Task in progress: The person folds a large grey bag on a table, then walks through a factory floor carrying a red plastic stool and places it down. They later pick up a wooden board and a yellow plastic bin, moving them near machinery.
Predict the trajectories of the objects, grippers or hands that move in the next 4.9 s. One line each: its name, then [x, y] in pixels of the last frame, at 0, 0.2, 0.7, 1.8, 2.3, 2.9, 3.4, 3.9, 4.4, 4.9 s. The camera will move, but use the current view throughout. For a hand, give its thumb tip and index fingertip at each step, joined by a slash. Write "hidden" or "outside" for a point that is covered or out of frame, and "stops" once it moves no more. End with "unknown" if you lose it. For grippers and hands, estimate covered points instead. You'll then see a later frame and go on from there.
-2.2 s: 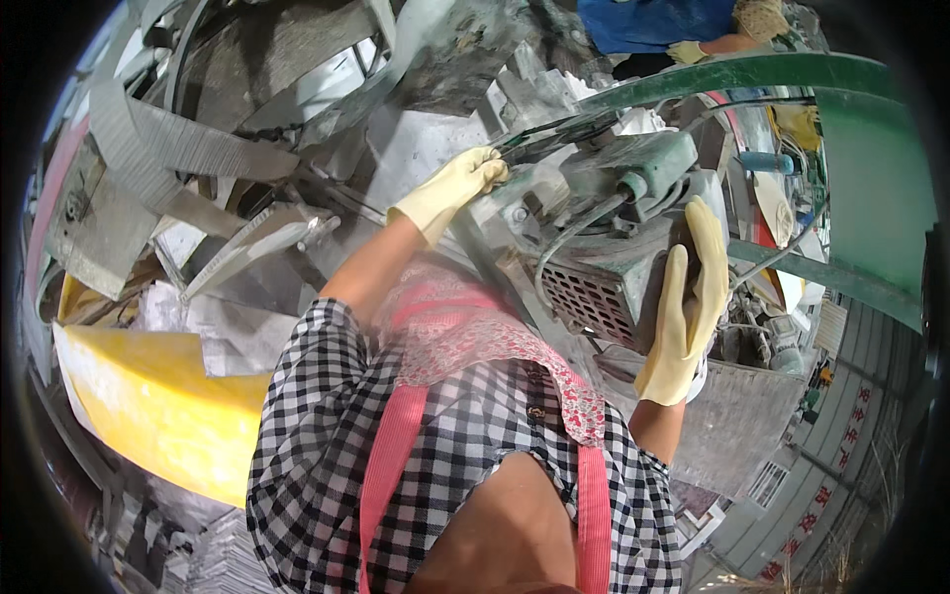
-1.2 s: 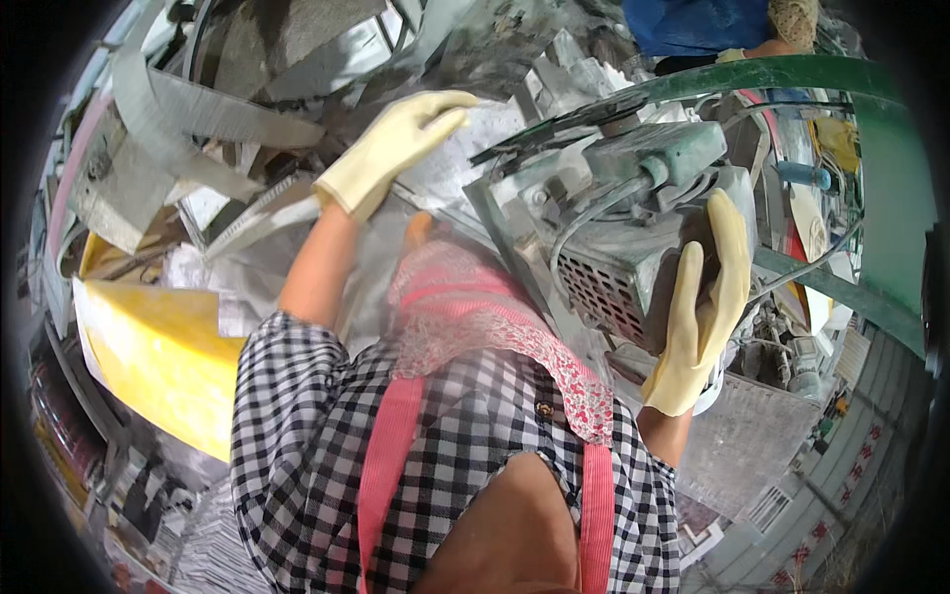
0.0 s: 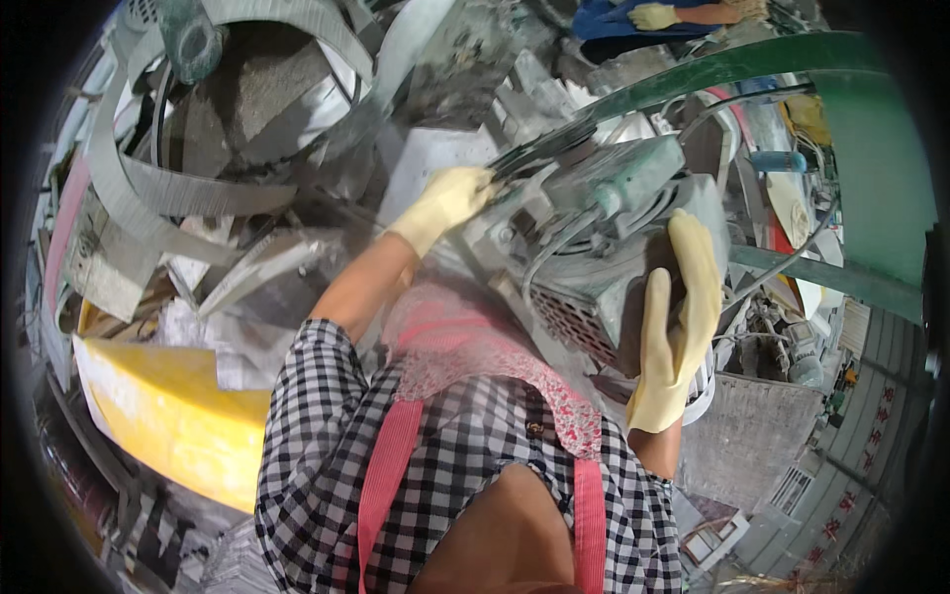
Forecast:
black drive belt: [537, 150] [548, 145] [512, 161] [519, 157] [514, 151] hidden hidden hidden hidden hidden
left hand: [500, 187]/[481, 193] [504, 157]/[501, 155] [450, 186]/[459, 160] [465, 196]/[474, 190] [462, 187]/[468, 191] [432, 143]/[428, 127] [442, 81]/[443, 68] [417, 57]/[423, 45] [483, 147]/[488, 136] [478, 179]/[486, 169]
right hand: [660, 273]/[680, 227] [664, 271]/[679, 225] [667, 271]/[682, 219] [660, 272]/[677, 225] [659, 273]/[674, 230] [608, 265]/[631, 252] [609, 231]/[626, 235] [588, 191]/[606, 173] [581, 218]/[600, 191] [605, 320]/[628, 291]

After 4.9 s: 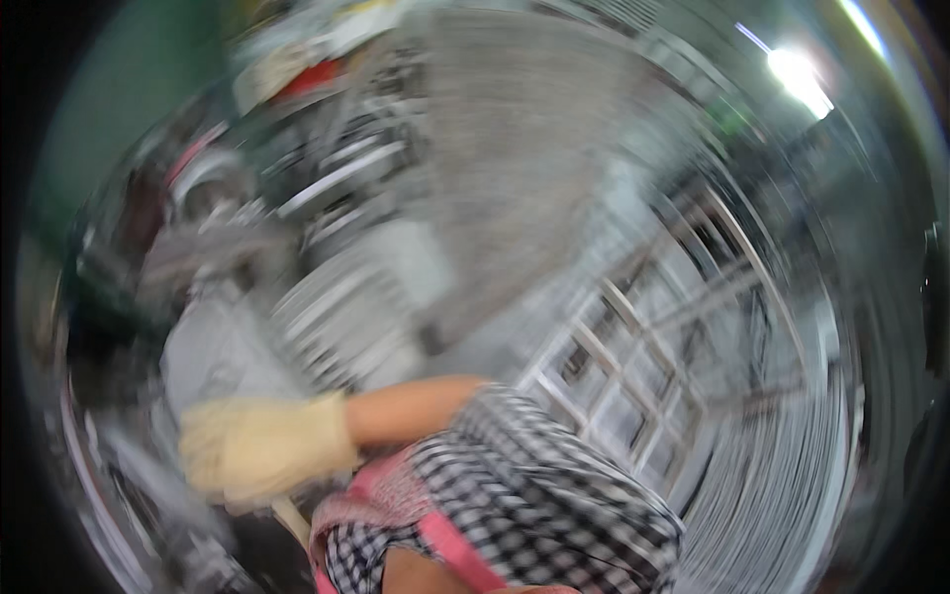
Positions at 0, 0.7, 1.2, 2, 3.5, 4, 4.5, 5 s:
black drive belt: hidden [256, 431] [232, 406] [204, 422] [221, 430] [216, 434] [228, 429] [235, 420]
left hand: [261, 449]/[256, 437] [297, 486]/[284, 480] [266, 443]/[278, 431] [216, 450]/[215, 429] [246, 462]/[249, 454] [239, 461]/[242, 456] [260, 464]/[262, 455] [276, 465]/[276, 455]
right hand: [242, 507]/[224, 487] [234, 453]/[197, 421] [235, 430]/[198, 414] [227, 424]/[190, 404] [242, 459]/[204, 439] stops

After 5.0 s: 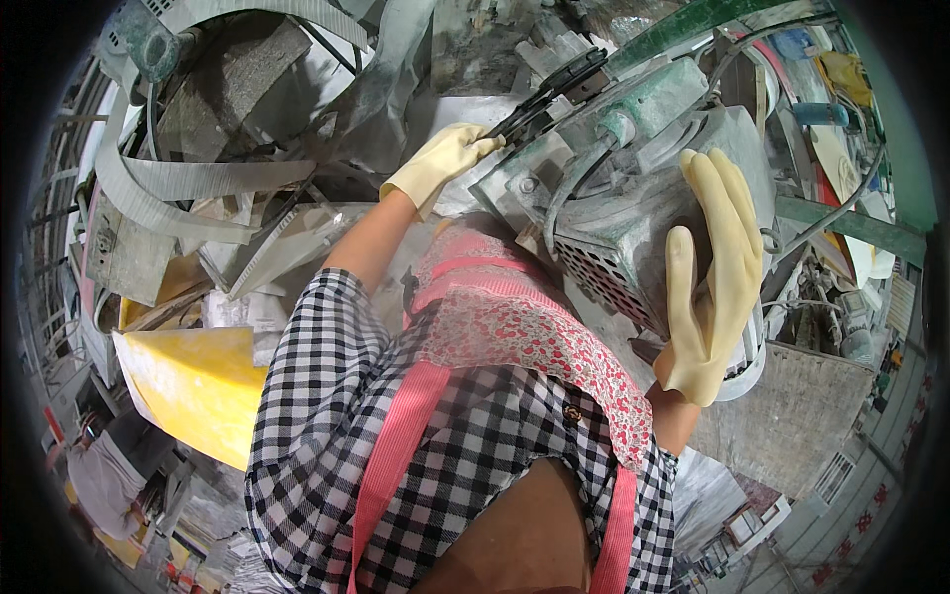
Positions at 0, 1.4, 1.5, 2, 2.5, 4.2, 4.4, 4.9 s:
left hand: [490, 144]/[496, 141] [483, 158]/[484, 138] [493, 155]/[488, 148] [489, 153]/[479, 158] [529, 123]/[518, 115] [460, 110]/[454, 115] [469, 108]/[466, 110] [432, 156]/[433, 144]
right hand: [678, 226]/[697, 165] [680, 227]/[697, 167] [682, 226]/[699, 167] [689, 223]/[702, 170] [686, 224]/[700, 168] [611, 213]/[642, 160] [595, 221]/[622, 174] [493, 159]/[503, 162]

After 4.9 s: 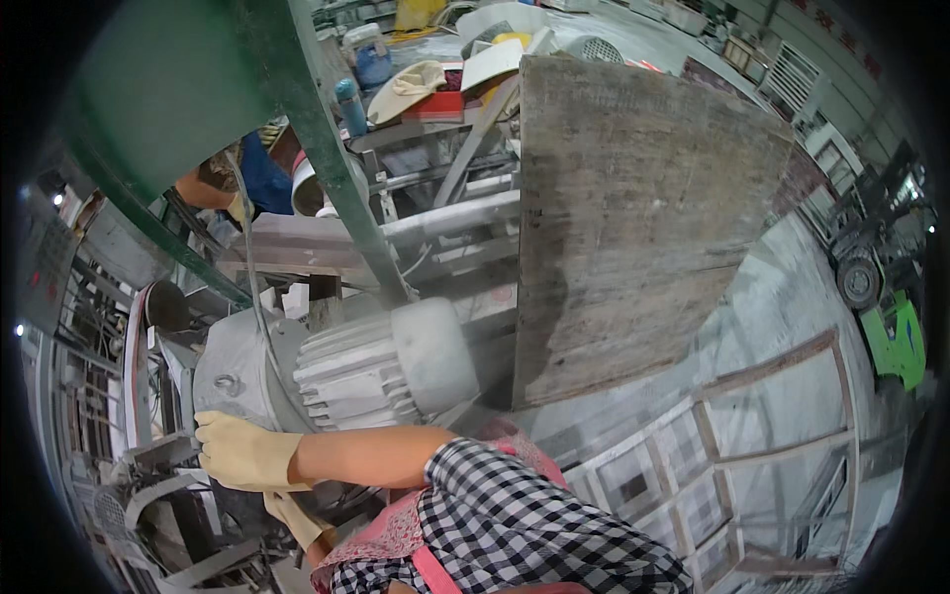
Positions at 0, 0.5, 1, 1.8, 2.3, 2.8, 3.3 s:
left hand: [267, 477]/[267, 470] [397, 545]/[397, 544] outside outside outside outside outside
right hand: [215, 472]/[222, 467] [235, 467]/[232, 457] [221, 423]/[207, 411] outside outside outside outside

